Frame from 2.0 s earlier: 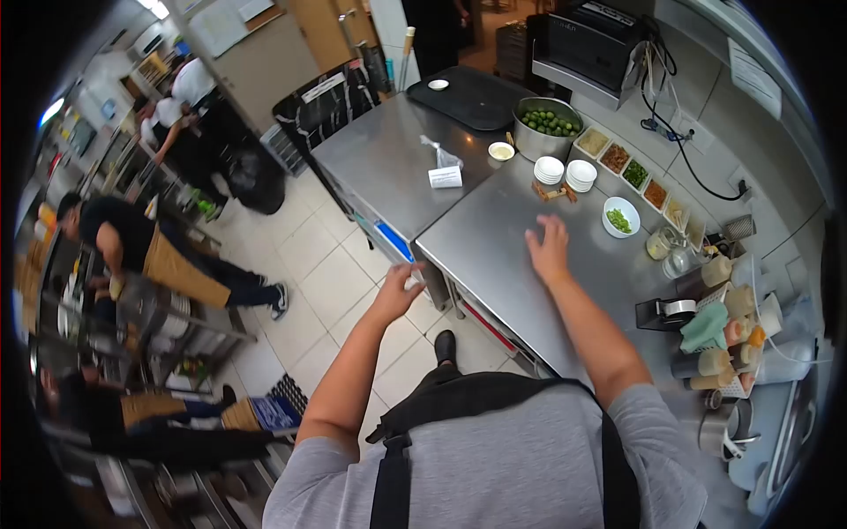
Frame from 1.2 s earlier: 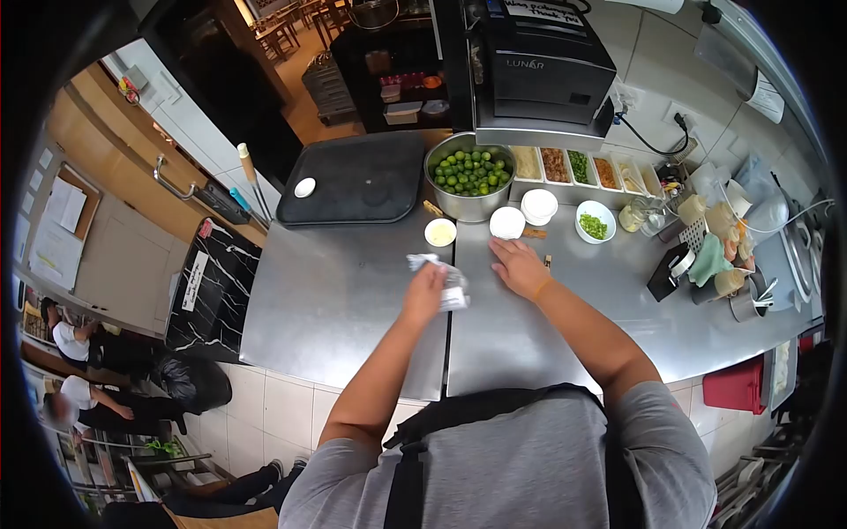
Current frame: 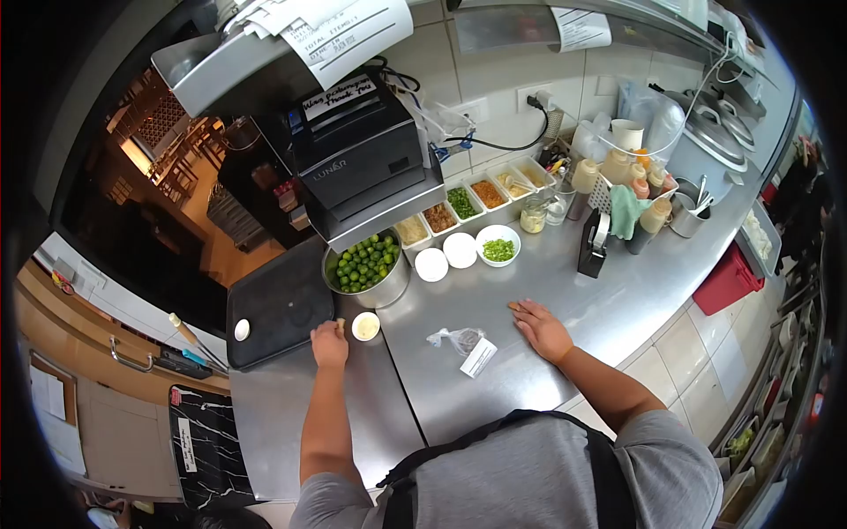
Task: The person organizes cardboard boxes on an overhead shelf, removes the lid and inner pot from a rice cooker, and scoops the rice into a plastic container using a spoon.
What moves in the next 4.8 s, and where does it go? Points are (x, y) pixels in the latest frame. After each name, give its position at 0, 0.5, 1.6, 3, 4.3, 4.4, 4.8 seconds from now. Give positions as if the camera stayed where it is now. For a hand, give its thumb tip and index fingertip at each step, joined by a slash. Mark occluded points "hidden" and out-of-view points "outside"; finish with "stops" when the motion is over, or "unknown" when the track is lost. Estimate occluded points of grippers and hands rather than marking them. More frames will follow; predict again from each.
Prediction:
small wooden clothespin: (340, 323) (437, 291) (701, 350) hidden hidden hidden hidden
bunch of wooden clothespins: (516, 307) hidden (706, 353) hidden hidden hidden hidden
left hand: (339, 326)/(335, 323) (435, 297)/(426, 288) (703, 293)/(694, 290) unknown
right hand: (520, 328)/(515, 312) (510, 325)/(506, 312) (763, 311)/(752, 287) (766, 296)/(762, 288) (774, 266)/(774, 267) stops

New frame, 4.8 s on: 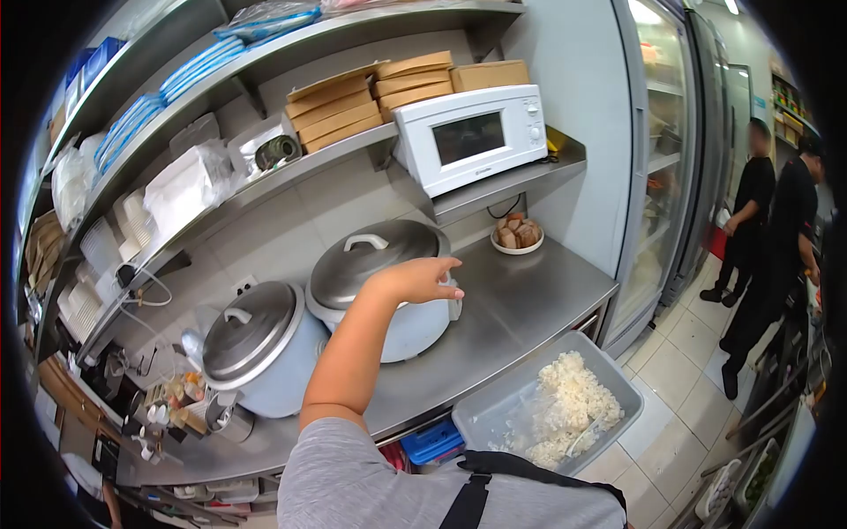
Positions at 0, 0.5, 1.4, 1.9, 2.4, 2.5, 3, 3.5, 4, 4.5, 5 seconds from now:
flat cardboard sheet with papers: (333, 79) (333, 79) (333, 79) (323, 74) (412, 38) (429, 40) (534, 64) (554, 81) (514, 82) (502, 101) (444, 53)
stack of brown cardboard boxes: (414, 79) (414, 79) (414, 79) (414, 79) (414, 79) (414, 79) (411, 72) (413, 73) (405, 55) (327, 66) (307, 75)
left hand: (460, 296)/(455, 263) (342, 345)/(334, 318) (334, 124)/(323, 111) unknown
right hand: (577, 479)/(592, 475) (552, 489)/(566, 485) (345, 144)/(339, 119) (336, 64)/(330, 55) (445, 31)/(440, 22) (463, 36)/(456, 28) (600, 99)/(591, 79) (620, 135)/(619, 113) (573, 120)/(572, 112) (581, 156)/(577, 129) (515, 81)/(519, 59)

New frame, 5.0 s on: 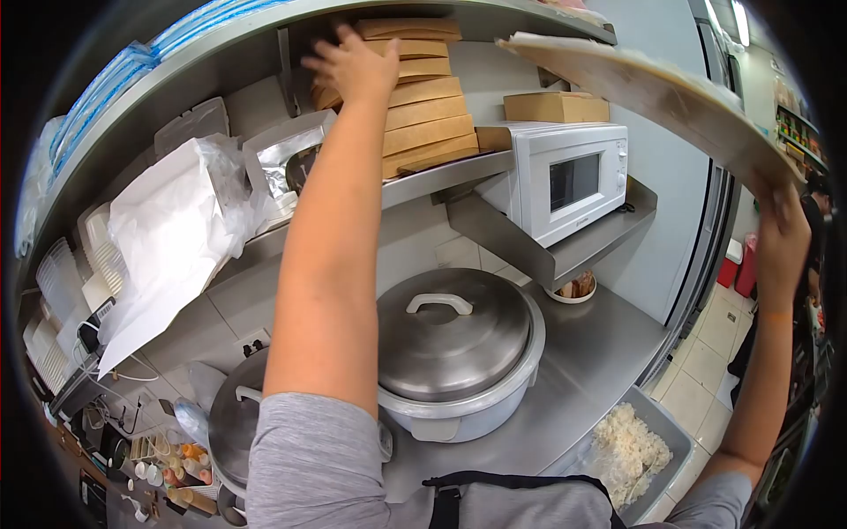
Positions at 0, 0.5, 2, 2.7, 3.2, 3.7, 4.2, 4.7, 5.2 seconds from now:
flat cardboard sheet with papers: (662, 95) (561, 46) (549, 89) (539, 96) (539, 96) hidden hidden hidden hidden
stack of brown cardboard boxes: (397, 56) (407, 51) (377, 80) (385, 64) (380, 86) hidden hidden hidden hidden
left hand: (390, 50)/(339, 20) (382, 63)/(330, 50) (430, 83)/(409, 48) (383, 48)/(324, 32) (376, 55)/(330, 42) unknown
right hand: (765, 186)/(767, 162) (604, 54)/(599, 45) (599, 88)/(608, 80) (506, 85)/(510, 72) (426, 79)/(446, 71) unknown

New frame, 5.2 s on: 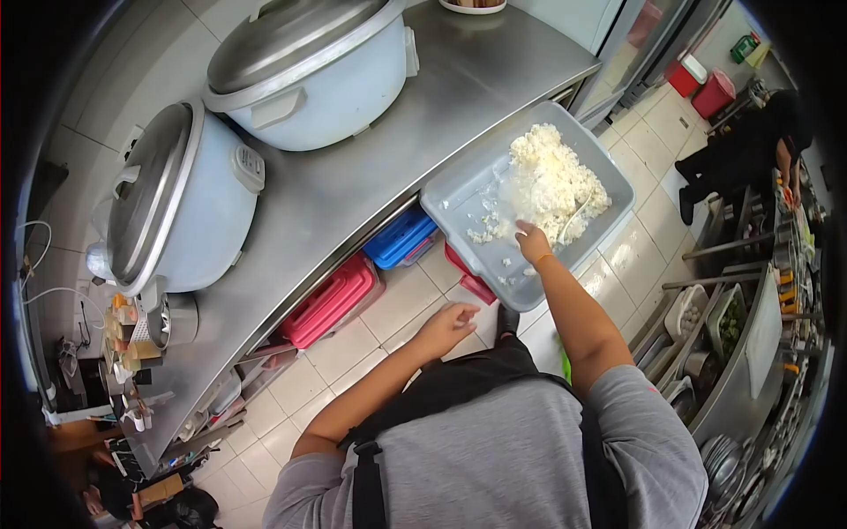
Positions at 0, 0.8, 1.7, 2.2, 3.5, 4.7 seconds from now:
crumpled clear plastic bag: (519, 205) (576, 124) (501, 21) stops
serving spoon: (576, 217) (576, 217) (577, 221) (589, 203) (146, 365) hidden
left hand: (474, 330)/(475, 306) (490, 218)/(489, 211) (509, 208)/(506, 199) (533, 239)/(521, 235) (397, 427)/(379, 420) (595, 195)/(595, 147)
right hand: (515, 233)/(512, 226) (609, 99)/(599, 85) (559, 243)/(562, 233) (595, 209)/(593, 207) (128, 344)/(133, 343) (567, 136)/(544, 156)

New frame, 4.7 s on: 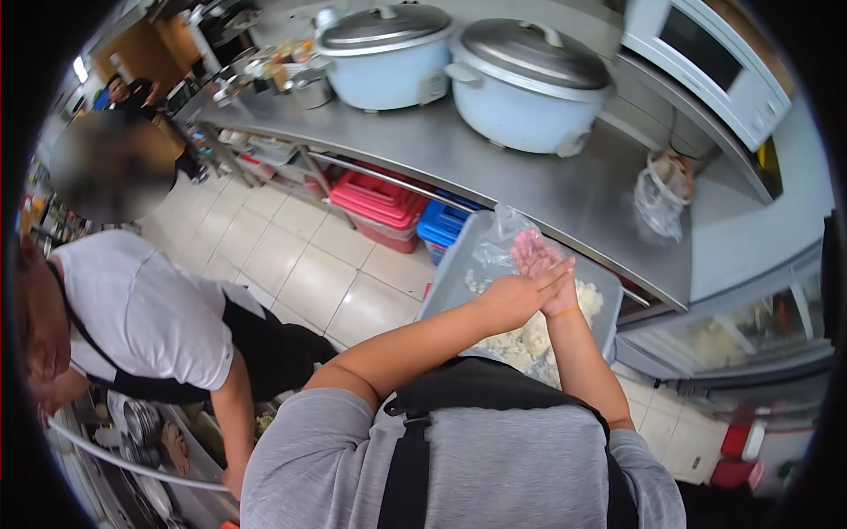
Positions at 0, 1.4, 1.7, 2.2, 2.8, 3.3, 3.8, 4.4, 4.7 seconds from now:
gray plastic tub: (519, 302) (533, 296) (533, 293) (530, 289) (546, 232) (546, 232) (546, 232) (533, 265) (536, 269)
heap of cooked white rice: (532, 337) (542, 326) (539, 319) (529, 322) (522, 328) (487, 321) (485, 325) (512, 321) (522, 316)
left hand: (525, 295)/(561, 268) (460, 283)/(453, 251) (459, 283)/(453, 252) (445, 276)/(432, 247) (510, 200)/(472, 169) (510, 204)/(474, 169) (443, 265)/(418, 228) (435, 294)/(424, 296) (441, 296)/(429, 298)
right hand: (555, 244)/(525, 234) (541, 325)/(524, 302) (527, 303)/(530, 280) (537, 288)/(547, 296) (573, 290)/(586, 300) (490, 321)/(512, 281) (517, 311)/(530, 280) (534, 291)/(544, 303) (546, 293)/(559, 293)

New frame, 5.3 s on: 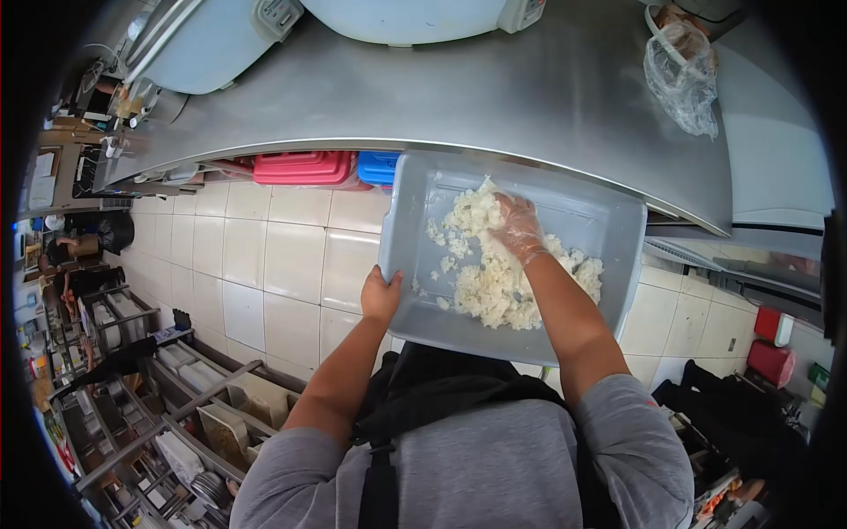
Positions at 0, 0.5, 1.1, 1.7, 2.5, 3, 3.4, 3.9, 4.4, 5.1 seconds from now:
gray plastic tub: (511, 259) (508, 270) (511, 269) (493, 259) (472, 258) (452, 252) (445, 244) (467, 269) (459, 265) (452, 277)
heap of cooked white rice: (511, 262) (509, 256) (513, 262) (463, 250) (455, 263) (454, 258) (458, 274) (464, 274) (468, 256) (479, 263)
left hand: (400, 273)/(386, 275) (400, 277)/(387, 277) (399, 275)/(386, 276) (383, 262)/(387, 274) (378, 271)/(384, 294) (377, 269)/(380, 292) (376, 269)/(380, 293) (379, 273)/(383, 292) (375, 259)/(378, 277) (375, 261)/(377, 276)
right hand: (489, 230)/(495, 196) (528, 197)/(538, 199) (576, 258)/(568, 263) (436, 294)/(425, 248) (461, 228)/(478, 223) (446, 178)/(454, 184) (405, 281)/(409, 259) (468, 319)/(451, 263) (483, 215)/(478, 194) (524, 256)/(535, 215)

